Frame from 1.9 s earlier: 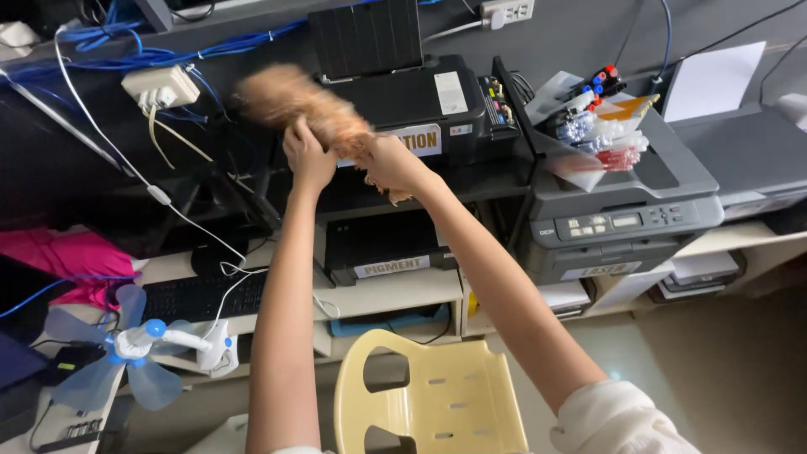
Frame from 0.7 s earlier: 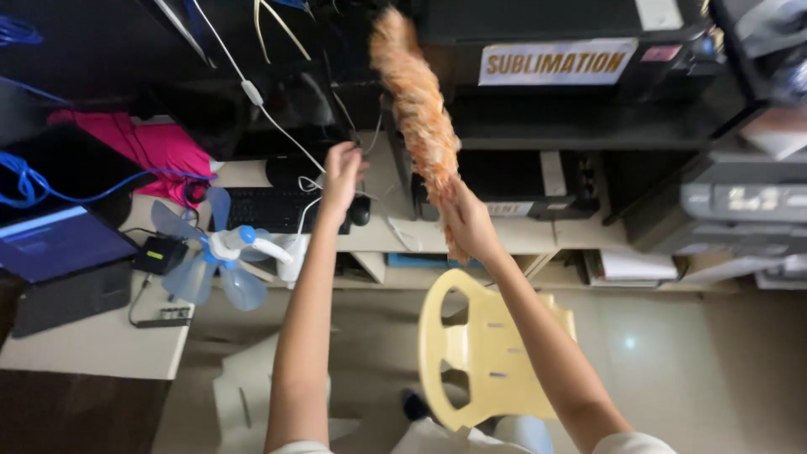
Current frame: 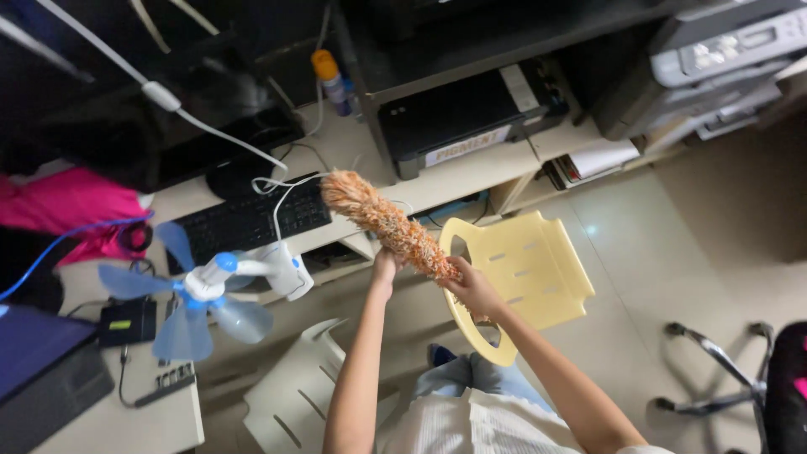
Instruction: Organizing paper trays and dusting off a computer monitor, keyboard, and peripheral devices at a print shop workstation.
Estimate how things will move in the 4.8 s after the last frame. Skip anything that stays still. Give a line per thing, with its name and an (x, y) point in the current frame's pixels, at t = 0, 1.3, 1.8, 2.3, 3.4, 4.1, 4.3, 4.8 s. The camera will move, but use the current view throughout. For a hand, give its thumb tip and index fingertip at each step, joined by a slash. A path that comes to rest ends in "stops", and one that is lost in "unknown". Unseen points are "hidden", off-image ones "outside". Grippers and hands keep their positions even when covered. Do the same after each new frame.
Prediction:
orange fluffy duster: (391, 227) (649, 376) (657, 396) (586, 381) (406, 181) (369, 182) (361, 182) (240, 280)
yellow plastic chair: (511, 277) (568, 314) (591, 309) stops
left hand: (392, 242)/(402, 241) (540, 365)/(552, 371) (542, 375)/(553, 384) (484, 329)/(484, 320) (402, 253)/(391, 236) (349, 255)/(342, 253) (338, 264)/(332, 259) (302, 231)/(299, 227)
right hand: (441, 281)/(443, 261) (548, 382)/(559, 359) (565, 396)/(570, 380) (510, 362)/(513, 344) (443, 276)/(443, 256) (413, 264)/(412, 249) (404, 258)/(409, 240) (363, 261)/(353, 230)

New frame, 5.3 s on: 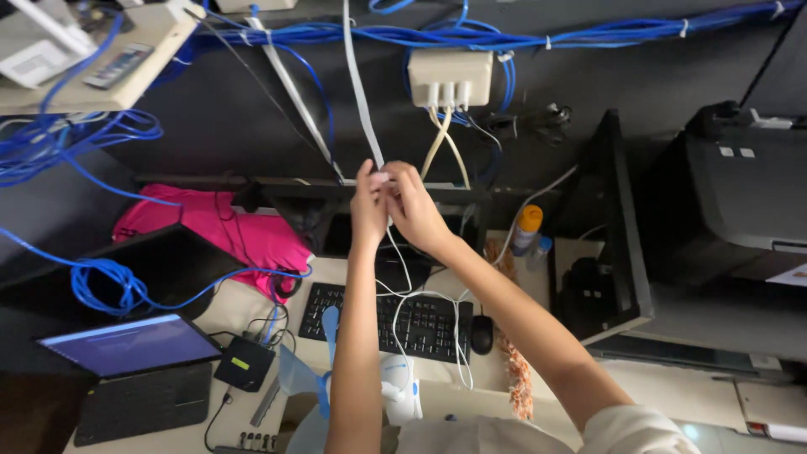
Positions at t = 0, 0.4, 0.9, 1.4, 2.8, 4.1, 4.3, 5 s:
blue and white clip fan with cord: (359, 393) (359, 393) (359, 393) (359, 393) (339, 358) (365, 359) (378, 354) (519, 363)
left hand: (385, 186)/(371, 162) (364, 204)/(362, 183) (308, 264)/(299, 250) (268, 319)/(266, 320) (369, 388)/(360, 382) (395, 391)/(400, 387) (407, 393)/(410, 388) (522, 404)/(519, 401)
right hand: (389, 197)/(386, 168) (370, 184)/(376, 131) (327, 244)/(310, 228) (358, 305)/(351, 295) (377, 330)/(384, 336) (386, 347)/(385, 347) (402, 344)/(402, 346) (566, 390)/(564, 386)

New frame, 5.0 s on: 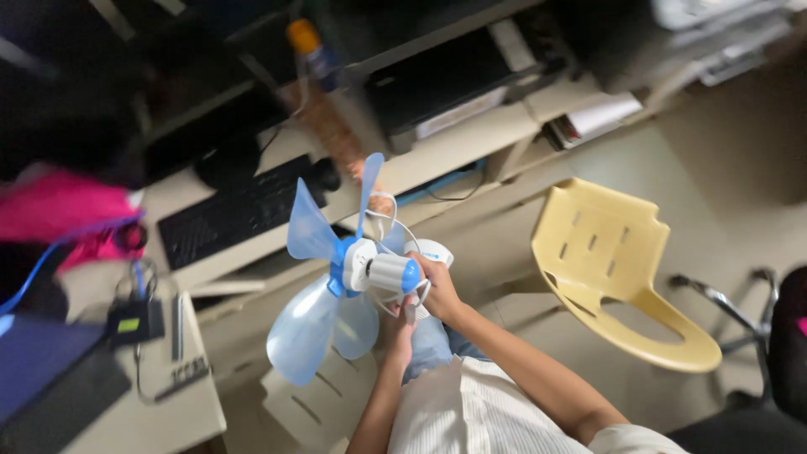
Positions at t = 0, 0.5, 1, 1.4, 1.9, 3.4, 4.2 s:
blue and white clip fan with cord: (378, 270) (557, 264) (732, 264) (789, 272) (778, 271) (702, 258) (681, 282)
left hand: (407, 298)/(409, 295) (528, 302)/(520, 285) (621, 292)/(655, 255) (692, 251)/(690, 251) (708, 260)/(703, 257) (600, 279)/(604, 274) (670, 362)/(661, 355)
right hand: (405, 272)/(402, 270) (579, 284)/(576, 281) (713, 288)/(710, 281) (770, 299)/(739, 291) (736, 283)/(700, 277) (680, 280)/(703, 248) (624, 292)/(625, 296)

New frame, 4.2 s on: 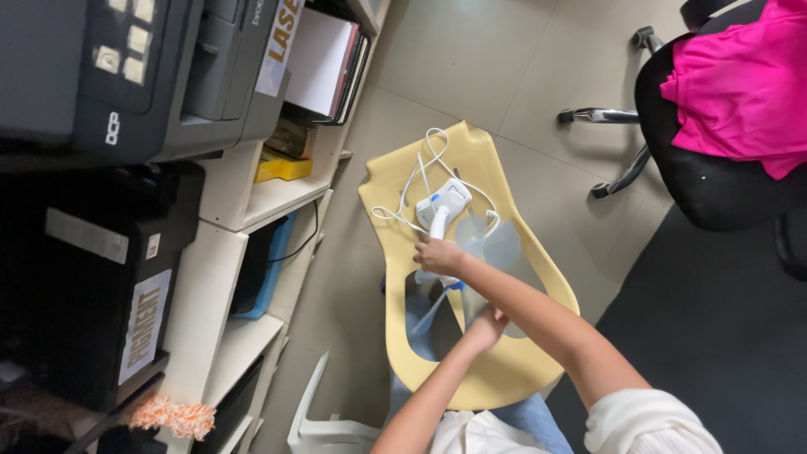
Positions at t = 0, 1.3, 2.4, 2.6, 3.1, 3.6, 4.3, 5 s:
orange fluffy duster: (120, 414) hidden (219, 385) (216, 448) outside outside outside outside
blue and white clip fan with cord: (444, 246) (407, 312) stops
left hand: (507, 310)/(503, 297) (318, 346)/(303, 334) (231, 439)/(222, 436) outside outside outside outside outside
right hand: (429, 266)/(434, 266) (334, 353)/(311, 340) (237, 436)/(252, 418) outside outside outside outside outside

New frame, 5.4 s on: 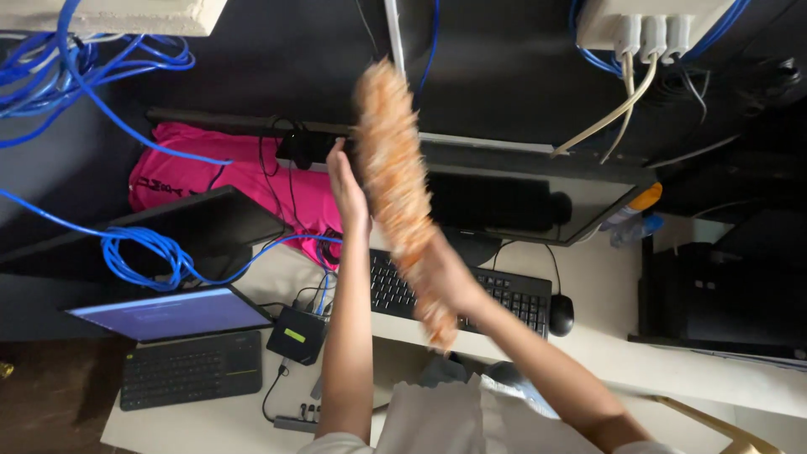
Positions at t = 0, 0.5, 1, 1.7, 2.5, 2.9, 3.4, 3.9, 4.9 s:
orange fluffy duster: (401, 202) (359, 206) (361, 216) (640, 240) (747, 276) (777, 242) outside outside (802, 94)
left hand: (341, 154)/(342, 140) (370, 201)/(341, 174) (373, 189)/(356, 154) (570, 189)/(564, 153) (619, 183)/(623, 157) (634, 164)/(633, 145) outside outside (613, 1)/outside
right hand: (417, 253)/(411, 228) (395, 259)/(381, 234) (457, 244)/(445, 224) (662, 300)/(672, 266) (775, 335)/(797, 303) outside outside outside (747, 180)/(778, 150)

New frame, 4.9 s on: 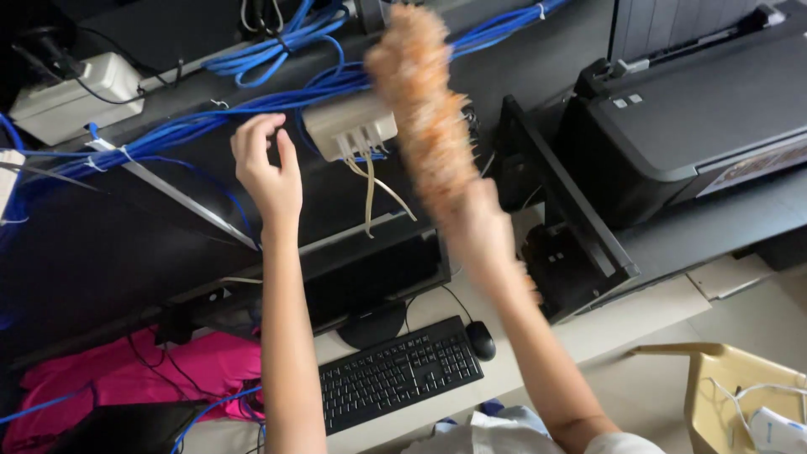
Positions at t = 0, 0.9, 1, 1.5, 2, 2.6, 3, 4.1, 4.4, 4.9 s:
orange fluffy duster: (441, 151) (234, 215) (239, 201) (395, 139) (561, 125) outside (614, 1) outside outside outside
left hand: (284, 132)/(282, 120) (195, 230)/(184, 220) (195, 234)/(184, 223) (292, 221)/(287, 196) (463, 171)/(474, 164) (492, 27)/(494, 25) (452, 6)/outside outside outside outside
right hand: (447, 215)/(452, 189) (295, 248)/(279, 223) (291, 249)/(274, 223) (440, 230)/(435, 205) (582, 184)/(585, 145) (651, 6)/outside outside outside outside outside

